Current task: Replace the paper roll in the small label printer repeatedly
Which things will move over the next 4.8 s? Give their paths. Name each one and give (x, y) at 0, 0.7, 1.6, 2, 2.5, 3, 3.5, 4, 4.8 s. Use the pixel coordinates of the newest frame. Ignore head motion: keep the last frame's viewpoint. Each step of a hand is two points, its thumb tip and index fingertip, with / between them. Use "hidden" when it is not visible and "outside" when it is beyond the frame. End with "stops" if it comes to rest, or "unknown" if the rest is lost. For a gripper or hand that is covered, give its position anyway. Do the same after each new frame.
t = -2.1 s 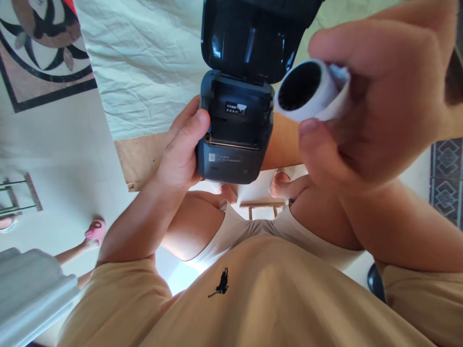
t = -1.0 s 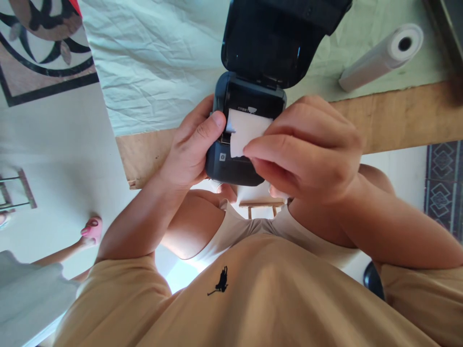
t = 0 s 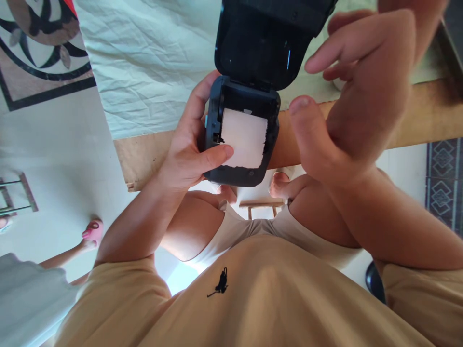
black label printer: (242, 125) (241, 125) (237, 121) (236, 121) (234, 122) (236, 123) (242, 114) (242, 125) (244, 133)
thin paper roll with wide black core: (243, 137) (236, 161) (234, 157) (233, 157) (230, 157) (230, 157) (239, 137) (245, 129) (251, 140)
left hand: (234, 139)/(230, 76) (214, 116)/(229, 83) (198, 92)/(228, 69) (180, 85)/(233, 87) (186, 91)/(225, 104) (190, 93)/(225, 104) (205, 103)/(231, 94) (216, 115)/(240, 105) (216, 118)/(249, 119)
right hand: (304, 105)/(300, 74) (259, 138)/(259, 86) (257, 137)/(251, 78) (254, 145)/(250, 77) (246, 161)/(244, 79) (245, 161)/(249, 76) unknown

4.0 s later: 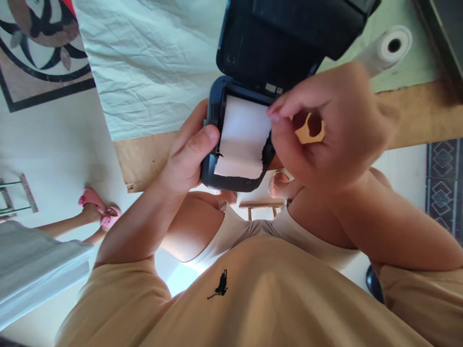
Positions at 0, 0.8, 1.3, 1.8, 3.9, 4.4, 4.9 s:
thin paper roll with wide black core: (244, 130) (250, 141) (254, 143) (388, 58) (303, 84) stops
white paper roll with narrow core: (382, 53) (382, 53) (382, 53) hidden (372, 61) (368, 42) (246, 126)
left hand: (214, 118)/(239, 107) (215, 121)/(248, 120) (230, 131)/(251, 116) (164, 91)/(238, 107) unknown
right hand: (275, 111)/(270, 123) (256, 149)/(259, 131) (261, 155)/(257, 130) (331, 81)/(306, 94) (338, 85)/(359, 29) (353, 74)/outside (256, 140)/(219, 111)

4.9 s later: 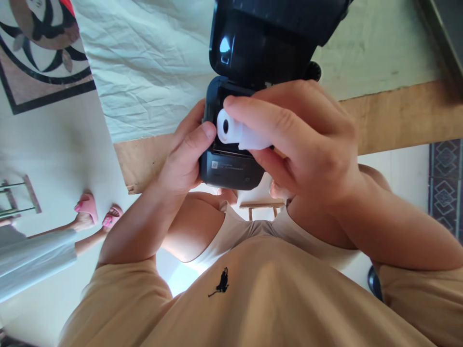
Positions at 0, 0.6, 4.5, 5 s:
black label printer: (237, 130) (238, 135) (234, 118) (239, 119)
white paper roll with narrow core: (245, 129) (251, 120) (227, 163) (234, 161)
left hand: (207, 114)/(233, 117) (216, 127)/(239, 120) (193, 103)/(213, 113) (187, 98)/(227, 96)
right hand: (255, 143)/(218, 115) (262, 129)/(254, 126) unknown

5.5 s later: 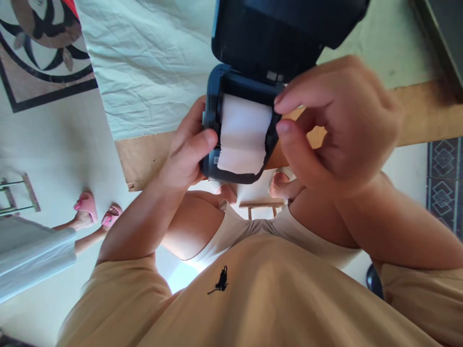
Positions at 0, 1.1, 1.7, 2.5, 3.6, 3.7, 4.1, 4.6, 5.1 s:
thin paper roll with wide black core: (300, 85) (300, 85) (300, 85) (300, 85) (296, 93) (296, 94) (298, 96) (295, 90) (299, 95)
white paper roll with narrow core: hidden (398, 41) (379, 49) (368, 40) stops
right hand: (291, 123)/(268, 119) (375, 49)/(389, 39) (330, 76)/(363, 38) (328, 85)/(330, 29) (298, 108)/(281, 83) (302, 112)/(279, 84) (284, 106)/(285, 91) (294, 107)/(279, 77) (285, 107)/(285, 98)

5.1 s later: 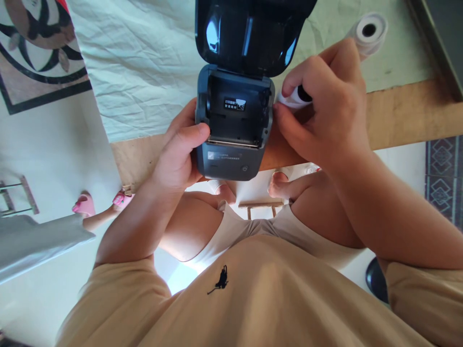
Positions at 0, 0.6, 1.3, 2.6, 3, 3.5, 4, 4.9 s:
thin paper roll with wide black core: (294, 96) (293, 95) (289, 98) (257, 106) (242, 112) (241, 116) (242, 129) (237, 129)
right hand: (281, 108)/(280, 99) (292, 118)/(275, 89) (293, 123)/(273, 83) (260, 126)/(239, 73) (247, 122)/(249, 120) (250, 110)/(242, 96) (260, 136)/(252, 136) (251, 144)/(247, 129)

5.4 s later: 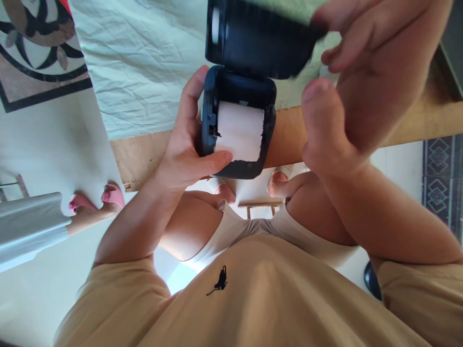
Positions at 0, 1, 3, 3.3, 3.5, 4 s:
thin paper roll with wide black core: (239, 129) (234, 153) (226, 151) (228, 151) (233, 141) (242, 125)
left hand: (224, 163)/(212, 71) (215, 122)/(217, 81) (180, 73)/(224, 104) unknown
right hand: (311, 85)/(320, 76) (248, 139)/(247, 82) (239, 155)/(239, 70) (241, 154)/(242, 70) (259, 128)/(267, 79) (289, 93)/(281, 99)

